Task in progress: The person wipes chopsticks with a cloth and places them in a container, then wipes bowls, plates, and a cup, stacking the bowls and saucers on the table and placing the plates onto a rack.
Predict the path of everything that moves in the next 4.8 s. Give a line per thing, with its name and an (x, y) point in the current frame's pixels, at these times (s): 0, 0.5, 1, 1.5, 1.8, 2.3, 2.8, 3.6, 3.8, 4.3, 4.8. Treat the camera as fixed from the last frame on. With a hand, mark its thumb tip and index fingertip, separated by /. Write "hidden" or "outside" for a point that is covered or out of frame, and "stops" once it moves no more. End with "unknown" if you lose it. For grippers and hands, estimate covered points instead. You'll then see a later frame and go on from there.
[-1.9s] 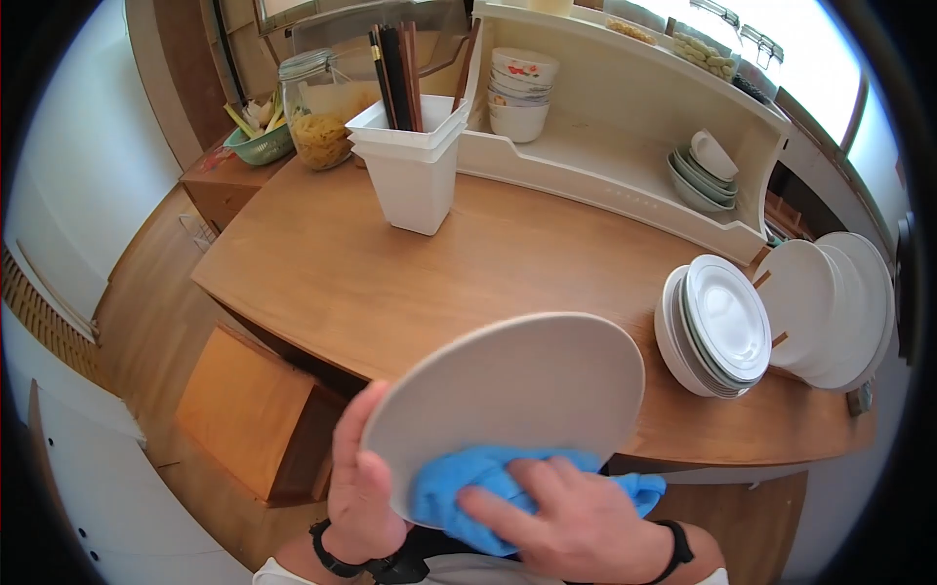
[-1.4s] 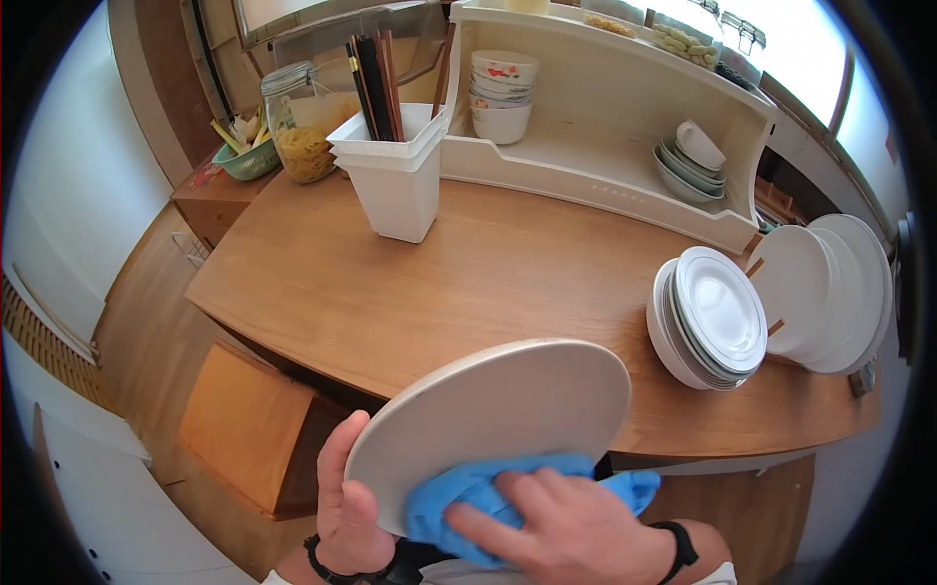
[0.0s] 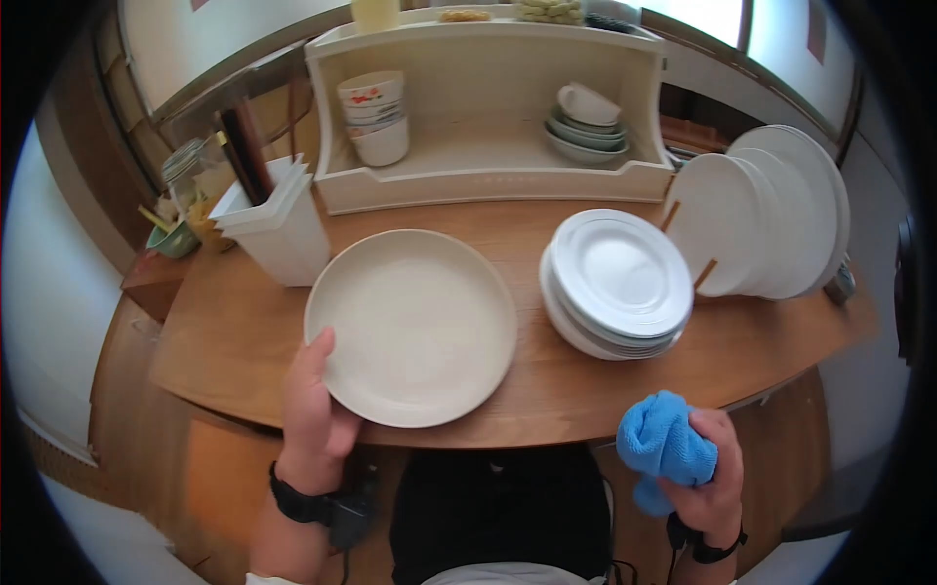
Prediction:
large beige plate: (411, 328) (413, 312) (423, 309) stops
blue cloth: (666, 442) (712, 340) (724, 332) (739, 330) stops
stack of small white plates and dishes: (618, 282) (618, 282) (618, 282) (618, 282) (618, 282) (612, 271) (611, 251) (408, 273) (407, 270) (404, 272) (412, 277)
left hand: (326, 331)/(353, 313) (339, 307)/(366, 289) (346, 297)/(358, 283) (451, 297)/(435, 256) (577, 253)/(555, 234) (585, 237)/(562, 224) (566, 228)/(532, 197) (362, 260)/(359, 244) (362, 259)/(356, 242) (304, 236)/(335, 231) (285, 292)/(320, 287)
right hand: (661, 473)/(688, 421) (725, 358)/(710, 335) (724, 375)/(736, 331) (686, 378)/(685, 330) (694, 314)/(681, 296) (672, 273)/(652, 258) (661, 265)/(645, 245) (425, 264)/(430, 243) (438, 252)/(442, 240) (434, 203)/(460, 198) (498, 212)/(500, 233)

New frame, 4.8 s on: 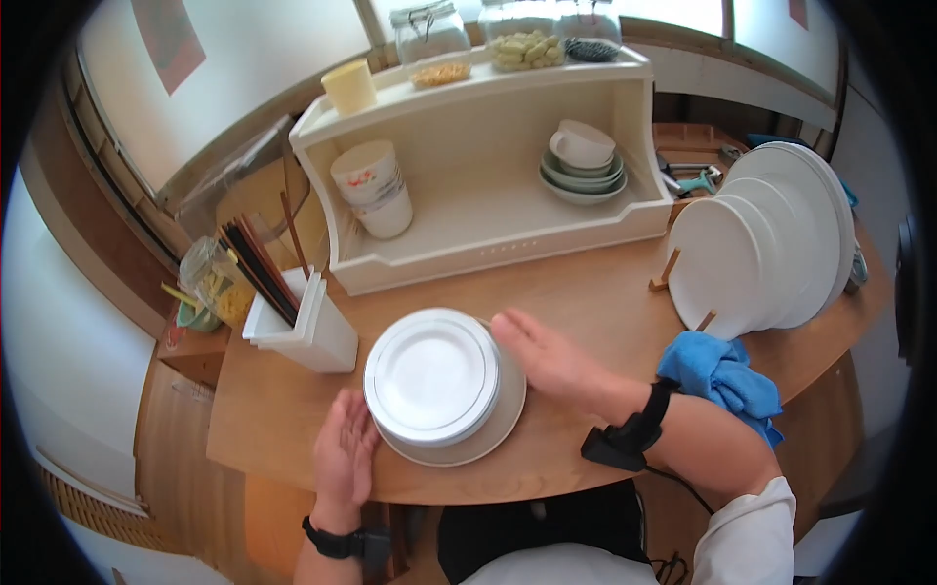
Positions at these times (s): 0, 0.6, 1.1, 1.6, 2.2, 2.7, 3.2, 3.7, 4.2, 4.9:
large beige plate: (461, 450) (457, 445) (486, 263) (485, 222) (493, 224) (485, 221) stops
stack of small white plates and dishes: (433, 377) (436, 370) (462, 192) (466, 172) (472, 178) stops
pale blue-white patterned bowl: (584, 196) (584, 196) (584, 196) (584, 196) (584, 196) (584, 196) (584, 196) (584, 196) (565, 189) (564, 189)
left hand: (328, 401)/(355, 384) (383, 379)/(394, 353) (410, 187)/(411, 193) (427, 167)/(437, 175) (434, 171)/(436, 179) (453, 178)/(451, 169) (437, 312)/(475, 311) (467, 325)/(489, 331) (478, 331)/(487, 333) (486, 338)/(492, 338)
right hand: (499, 319)/(507, 316) (478, 332)/(480, 321) (498, 126)/(499, 168) (489, 122)/(501, 150) (496, 137)/(506, 164) (498, 187)/(518, 183) (582, 180)/(588, 190) (589, 191)/(590, 185) stops

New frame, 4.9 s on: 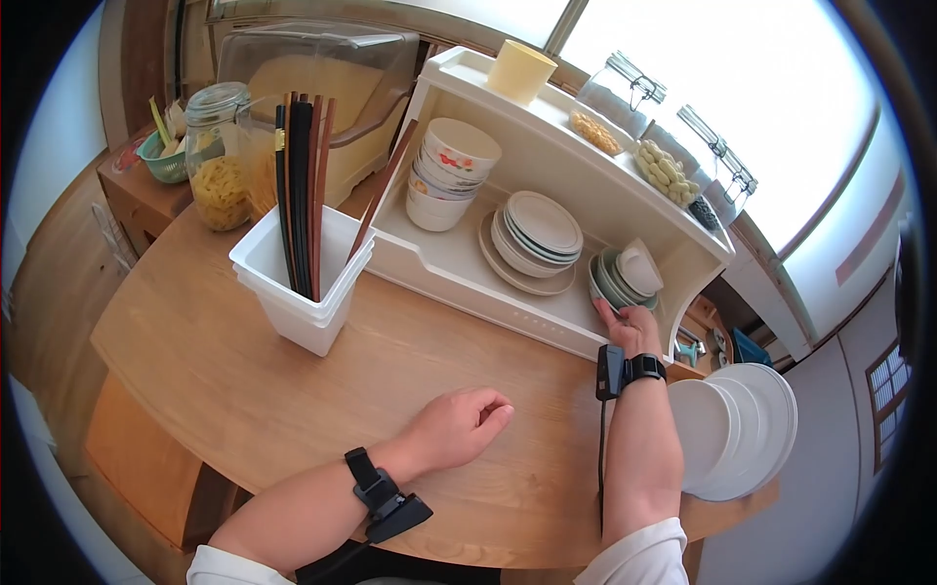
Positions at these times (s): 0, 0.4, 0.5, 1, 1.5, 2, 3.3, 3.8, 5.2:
pale blue-white patterned bowl: (603, 298) (610, 300) (613, 301) (610, 346) (525, 455) (444, 493) (411, 472) stops
stack of green bowls with white cup: (630, 275) (639, 274) (642, 275) (644, 298) (567, 392) (457, 422) (417, 405) (405, 396) (583, 424)
left hand: (509, 413)/(504, 409) (510, 411)/(504, 407) (509, 410)/(504, 407) (510, 402)/(504, 392) (471, 351)/(475, 337) (374, 370)/(410, 361) (333, 377)/(352, 354) (356, 395)/(362, 380) (550, 427)/(555, 413)
right hand: (620, 310)/(620, 299) (628, 311)/(628, 297) (632, 313)/(632, 299) (637, 355)/(637, 330) (569, 458)/(567, 420) (474, 481)/(489, 428) (493, 426)/(495, 397) (474, 414)/(463, 400) (620, 438)/(613, 430)

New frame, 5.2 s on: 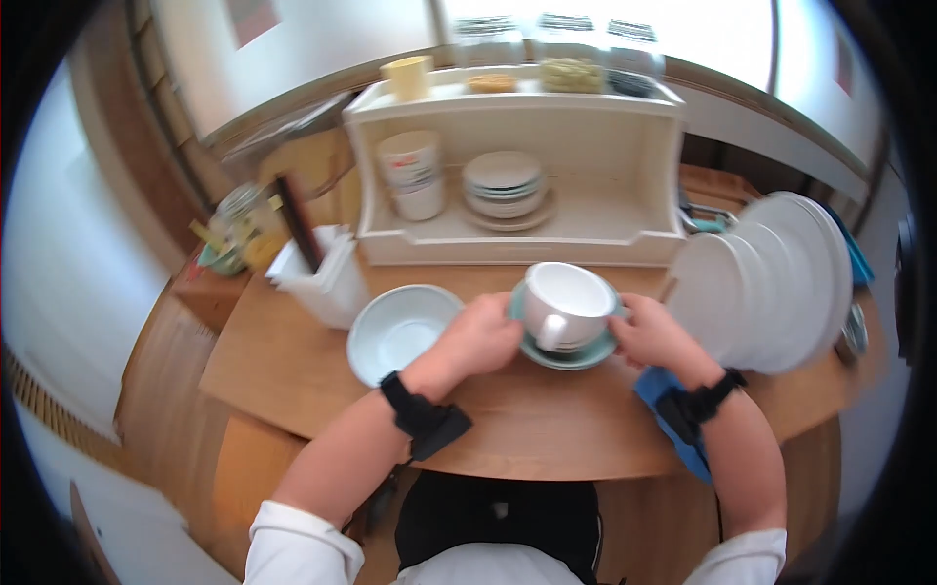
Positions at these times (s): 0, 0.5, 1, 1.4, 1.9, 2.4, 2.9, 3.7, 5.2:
blue cloth: (666, 405) (666, 405) (644, 435) (444, 418) (458, 433) (470, 406) (470, 429) (501, 426) (542, 457)
pale blue-white patterned bowl: (403, 335) (403, 335) (406, 353) (425, 396) (446, 432) (401, 429) (379, 431) (388, 454) (413, 461)
left hand: (514, 319)/(525, 309) (348, 375)/(344, 361) (368, 370)/(376, 356) (378, 426)/(413, 411) (349, 471)/(397, 431) (338, 494)/(365, 427) (304, 473)/(351, 422) (323, 465)/(365, 423) (348, 504)/(353, 427)
right hand: (613, 319)/(613, 316) (688, 435)/(700, 393) (660, 474)/(672, 425) (491, 490)/(478, 453) (453, 479)/(443, 460) (433, 461)/(418, 415) (450, 477)/(440, 458) (484, 448)/(480, 402) (432, 476)/(432, 436)

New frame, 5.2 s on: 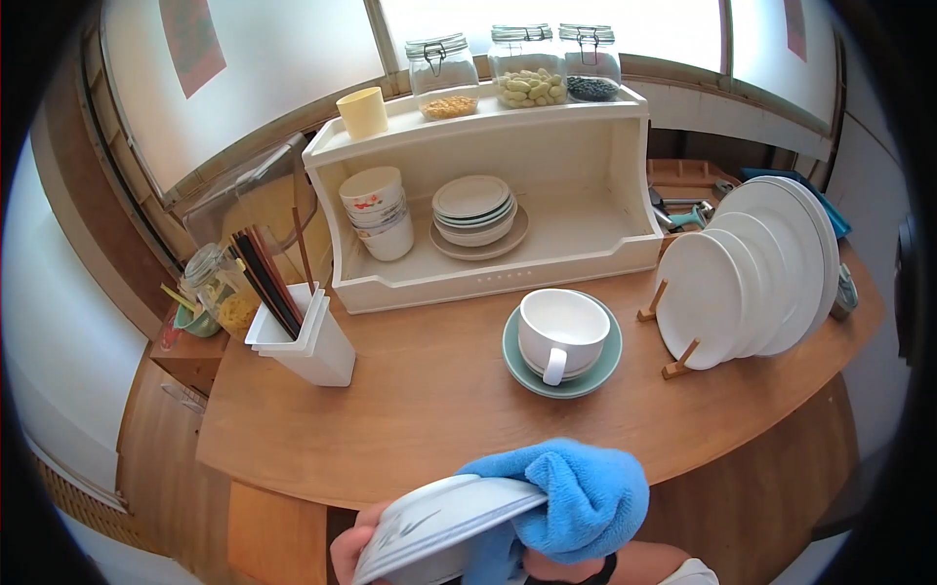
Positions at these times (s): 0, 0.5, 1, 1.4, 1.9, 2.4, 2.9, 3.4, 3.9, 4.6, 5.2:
blue cloth: (571, 497) (518, 480) (537, 456) (491, 504) (502, 500) (505, 504) (502, 498) (503, 489) (507, 503) (516, 500) (502, 501)
pale blue-white patterned bowl: (444, 529) (356, 470) (427, 522) (425, 553) (424, 530) (415, 540) (429, 530) (438, 511) (437, 520) (419, 531) (407, 525)
left hand: (386, 581)/(371, 501) (315, 516)/(304, 473) (375, 542)/(376, 488) (413, 583)/(417, 522) (365, 578)/(377, 513) outside/(361, 518) (416, 550)/(425, 514) outside/(335, 533) outside/(341, 520) outside/(359, 496) (342, 564)/(346, 482)
right hand: (464, 537)/(454, 496) (512, 530)/(500, 488) (551, 554)/(545, 451) (524, 570)/(586, 441) (475, 540)/(488, 484) (486, 524)/(476, 465) (483, 526)/(490, 468) (489, 507)/(483, 468) (433, 535)/(417, 510) (497, 521)/(481, 464) (492, 522)/(498, 462)

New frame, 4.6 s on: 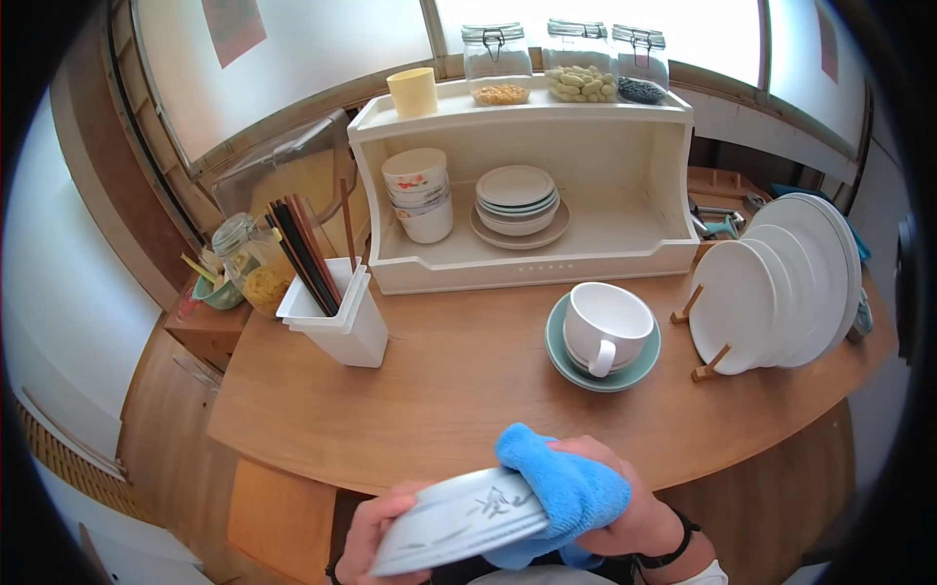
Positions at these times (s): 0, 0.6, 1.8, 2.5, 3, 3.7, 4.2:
blue cloth: (564, 490) (551, 490) (490, 481) (494, 511) (552, 555) (582, 552) (629, 533)
pale blue-white patterned bowl: (461, 521) (448, 514) (448, 454) (451, 483) (443, 379) (449, 372) (469, 377)
left hand: (425, 580)/(401, 483) (381, 555)/(385, 467) (402, 542)/(394, 464) (361, 536)/(386, 468) (384, 363)/(416, 354) (404, 367)/(414, 359) (424, 410)/(407, 382)
right hand: (541, 511)/(534, 452) (537, 512)/(551, 450) (498, 518)/(485, 478) (461, 572)/(443, 547) (558, 573)/(542, 555) (597, 561)/(585, 538) (634, 549)/(629, 519)

